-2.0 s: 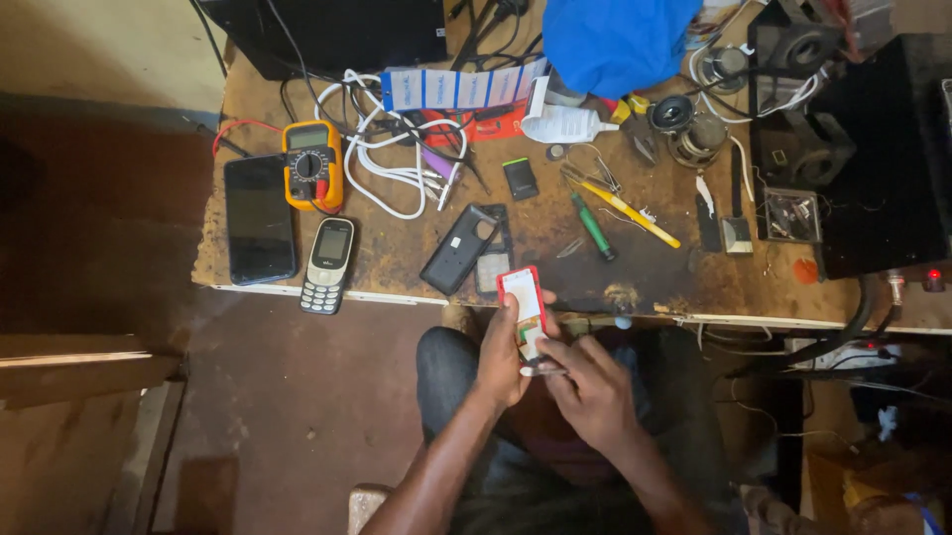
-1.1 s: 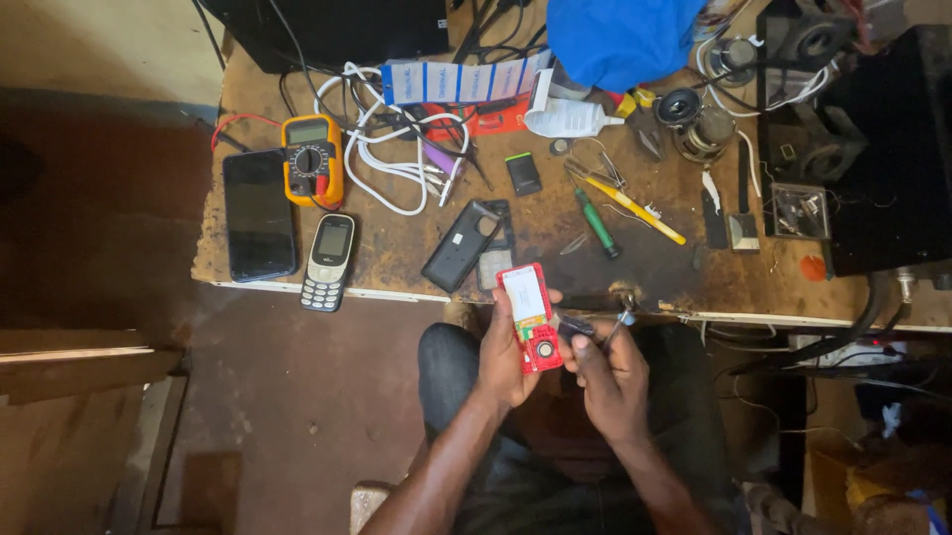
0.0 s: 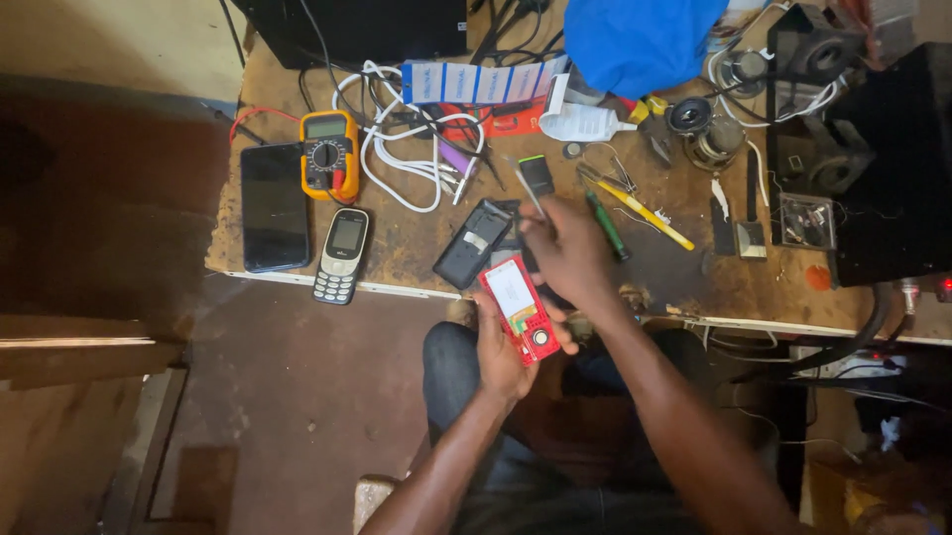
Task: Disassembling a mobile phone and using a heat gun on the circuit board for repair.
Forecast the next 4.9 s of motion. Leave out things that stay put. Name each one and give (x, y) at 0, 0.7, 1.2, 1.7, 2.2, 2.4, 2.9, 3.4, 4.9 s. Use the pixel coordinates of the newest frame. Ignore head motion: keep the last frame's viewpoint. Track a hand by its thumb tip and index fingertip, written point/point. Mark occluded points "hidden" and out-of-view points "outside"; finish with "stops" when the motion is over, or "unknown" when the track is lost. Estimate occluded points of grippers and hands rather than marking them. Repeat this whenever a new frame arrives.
red phone housing: (521, 311) (548, 321) (549, 322) (546, 319) (548, 321) (549, 323) (555, 329) stops
phone circuit board with screen: (515, 297) (544, 305) (547, 305) (547, 309) (548, 316) (549, 320) stops
metal pry tool: (531, 195) (563, 269) (562, 269) (597, 323) (601, 339) (583, 342) (670, 343) (664, 324) (629, 382)
left hand: (470, 300)/(543, 284) (509, 301)/(568, 314) (515, 301)/(570, 304) (507, 293)/(570, 288) (511, 293)/(576, 289) (514, 294)/(583, 299) (525, 299)/(586, 302) (518, 297)/(581, 307) (522, 299)/(579, 296)
right hand: (530, 224)/(522, 214) (567, 284)/(557, 262) (569, 288)/(563, 272) (575, 341)/(580, 334) (578, 353)/(578, 339) (573, 362)/(567, 331) (641, 336)/(629, 319) (653, 314)/(623, 316) (587, 362)/(574, 339)

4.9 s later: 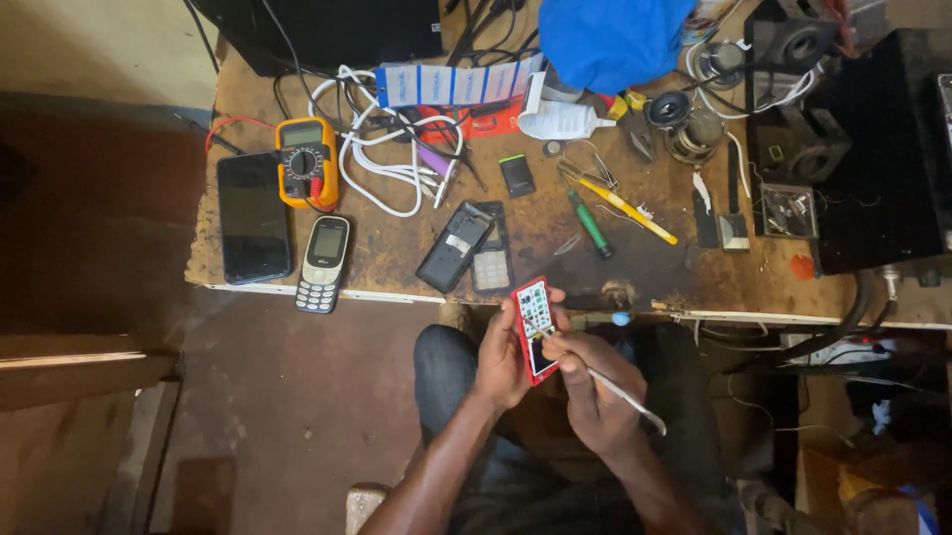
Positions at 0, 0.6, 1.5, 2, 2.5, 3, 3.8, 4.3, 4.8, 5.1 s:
red phone housing: (537, 330) (519, 313) (519, 312) (520, 319) (511, 308) (517, 324) (517, 317) (521, 322) (526, 323) (528, 325)
phone circuit board with screen: (537, 325) (525, 310) (526, 312) (526, 316) (520, 308) (521, 318) (521, 314) (534, 314) (550, 319) (555, 321)
metal pry tool: (607, 383) (541, 408) (550, 408) (563, 411) (541, 408) (605, 328) (539, 192) stops
left hand: (504, 301)/(561, 296) (497, 303)/(536, 283) (500, 310)/(535, 281) (492, 310)/(543, 285) (508, 311)/(526, 280) (480, 296)/(536, 281) (482, 292)/(509, 283) (505, 298)/(525, 301) (492, 296)/(520, 297) (496, 294)/(526, 301)
right hand: (567, 364)/(555, 341) (520, 374)/(516, 352) (531, 373)/(522, 353) (530, 375)/(524, 348) (523, 371)/(519, 349) (604, 327)/(574, 335) (538, 287)/(537, 273) (526, 325)/(550, 284) (547, 331)/(561, 290) (549, 331)/(561, 295)

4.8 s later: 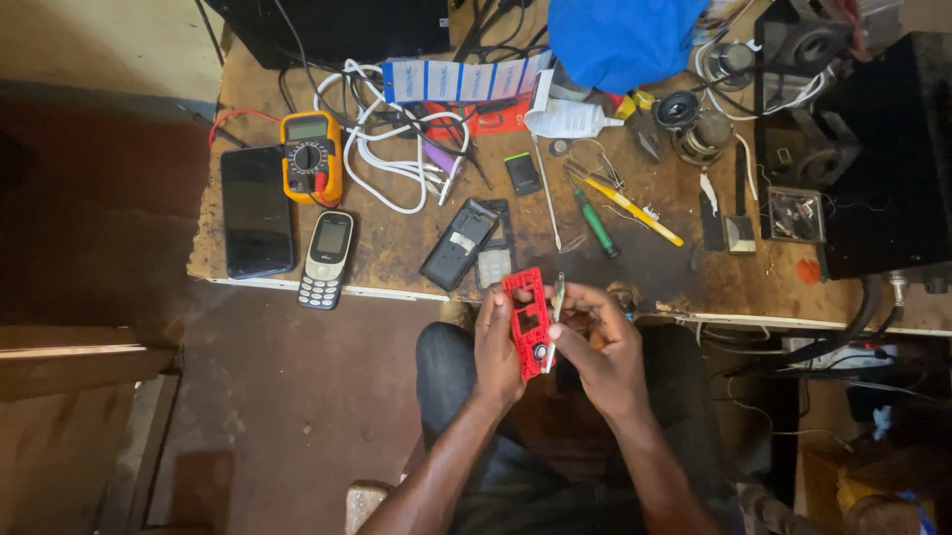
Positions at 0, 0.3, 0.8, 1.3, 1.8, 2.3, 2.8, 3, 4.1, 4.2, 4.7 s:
red phone housing: (530, 322) (533, 325) (523, 321) (520, 314) (522, 318) (520, 318) (513, 310) stops
phone circuit board with screen: (555, 320) (559, 322) (524, 315) (520, 310) (515, 314) (513, 312) (507, 306) stops
metal pry tool: (546, 192) (546, 192) (546, 192) (543, 181) (549, 186) (548, 178) (564, 182) (638, 337) (604, 398) (609, 397) (613, 399)
left hand: (496, 295)/(524, 296) (500, 293)/(530, 301) (491, 291)/(531, 283) (487, 290)/(530, 279) (486, 286)/(534, 282) (487, 286)/(536, 282) (477, 281)/(525, 274) (471, 282)/(521, 272) (463, 286)/(533, 290) (463, 286)/(529, 288) (464, 287)/(516, 272)
right hand: (552, 331)/(566, 290) (554, 331)/(566, 295) (575, 269)/(577, 254) (560, 209)/(561, 197) (547, 223)/(565, 192) (558, 199)/(564, 187) (547, 205)/(567, 204) (610, 326)/(598, 336) (573, 374)/(552, 358) (577, 373)/(561, 360) (585, 381)/(567, 367)

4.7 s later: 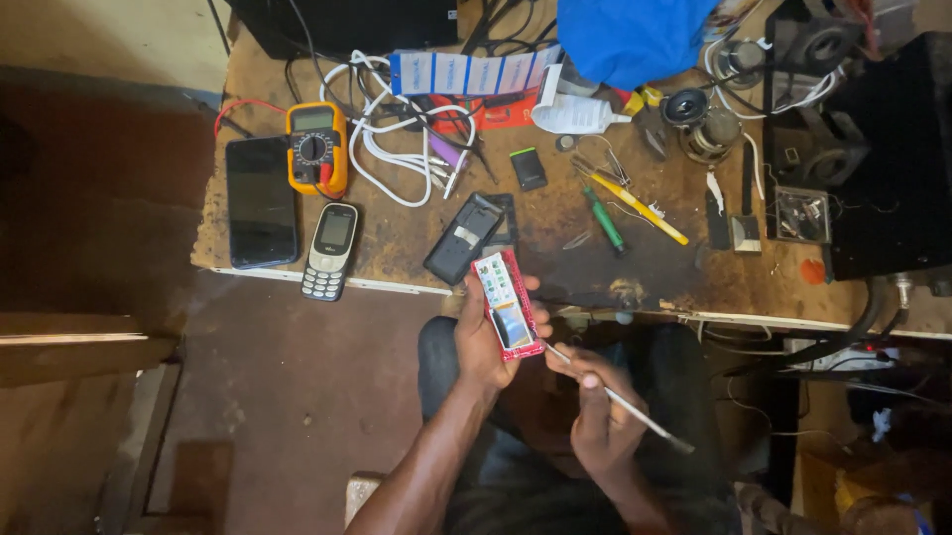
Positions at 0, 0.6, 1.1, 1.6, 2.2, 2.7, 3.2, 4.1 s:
red phone housing: (510, 305) (509, 305) (511, 307) (510, 305) (509, 291) (511, 300) (501, 287) (462, 240)
phone circuit board with screen: (504, 302) (505, 302) (507, 304) (506, 302) (509, 288) (529, 285) (587, 281) (616, 340)
metal pry tool: (616, 397) (611, 411) (620, 384) (635, 290) (555, 172) stops
left hand: (468, 283)/(519, 269) (467, 286)/(530, 279) (469, 285)/(540, 288) (468, 280)/(521, 270) (482, 277)/(501, 256) (493, 283)/(497, 274) (470, 263)/(493, 270) (452, 218)/(439, 212)
right hand: (588, 379)/(570, 364) (585, 385)/(563, 365) (598, 367)/(568, 352) (622, 302)/(603, 329) (528, 258)/(524, 241) (520, 306)/(528, 265) (610, 288)/(587, 265) (642, 337)/(601, 332)

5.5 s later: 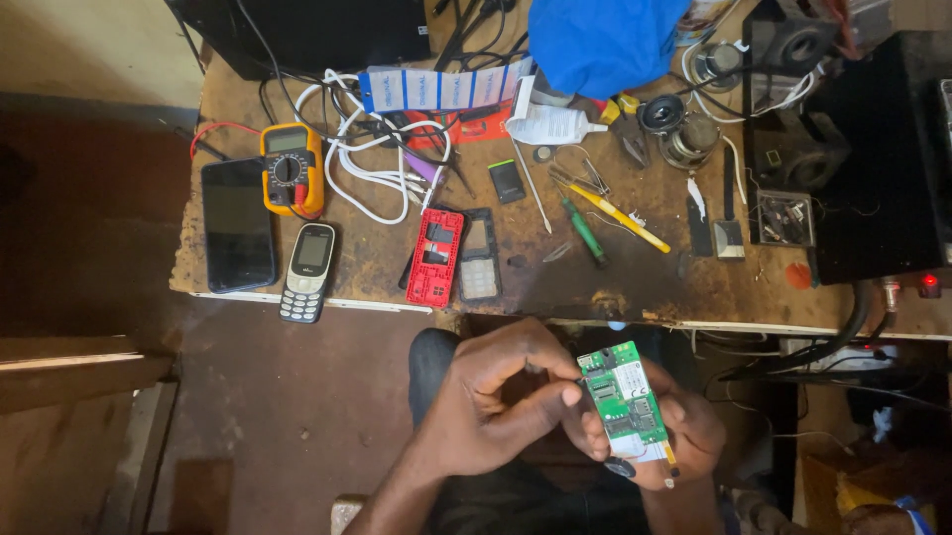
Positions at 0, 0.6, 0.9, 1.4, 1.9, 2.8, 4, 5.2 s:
phone circuit board with screen: (623, 401) (626, 403) (627, 402) (627, 403) (622, 407) (629, 410) (618, 406) (600, 344)
left hand: (574, 383)/(578, 371) (575, 387)/(580, 377) (574, 381)/(585, 379) (572, 376)/(573, 352) (570, 400)/(581, 388) (571, 369)/(582, 351) (559, 364)/(577, 346) (595, 338)/(611, 343)
right hand: (666, 405)/(599, 379) (668, 405)/(602, 383) (667, 405)/(601, 390) (667, 409)/(594, 388) (658, 409)/(598, 393) (665, 410)/(595, 390) (648, 400)/(579, 366) (641, 356)/(604, 340)

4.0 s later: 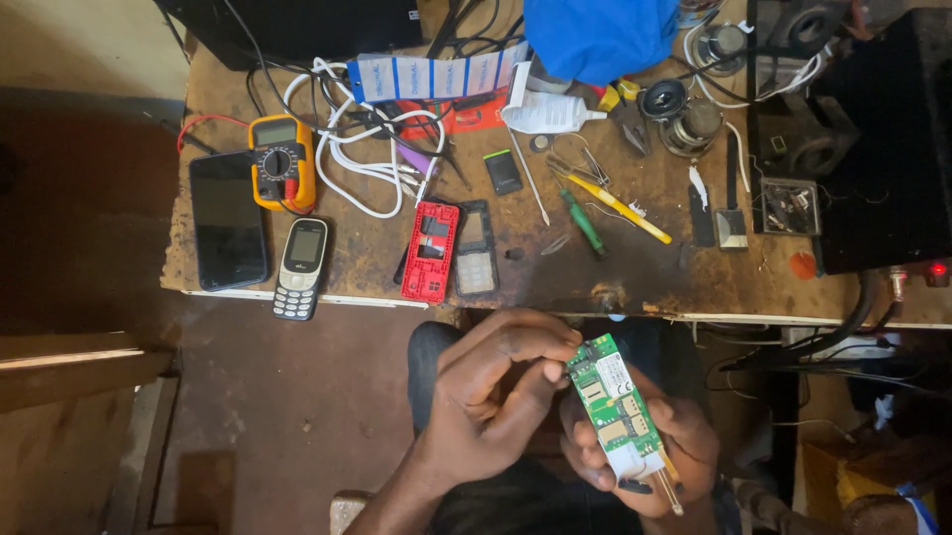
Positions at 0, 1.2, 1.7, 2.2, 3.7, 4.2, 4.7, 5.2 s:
phone circuit board with screen: (616, 406) (598, 340) (572, 317) (573, 322) (582, 329) (539, 288) (532, 283) (530, 286)
yellow toothbrush: (620, 208) (620, 208) (620, 208) (620, 208) (620, 208) (624, 206) (616, 211) (598, 318)
left hand: (554, 366)/(572, 346) (592, 335)/(609, 340) (568, 307)/(592, 309) (572, 313)/(592, 310) (582, 319)/(576, 351) (534, 284)/(540, 288) (527, 275)/(532, 280) (525, 277)/(529, 285)
right hand: (647, 397)/(576, 363) (640, 351)/(602, 335) (620, 353)/(605, 334) (613, 355)/(599, 336) (611, 346)/(594, 338) (635, 224)/(638, 218) (637, 239)/(628, 225) (608, 330)/(615, 316)

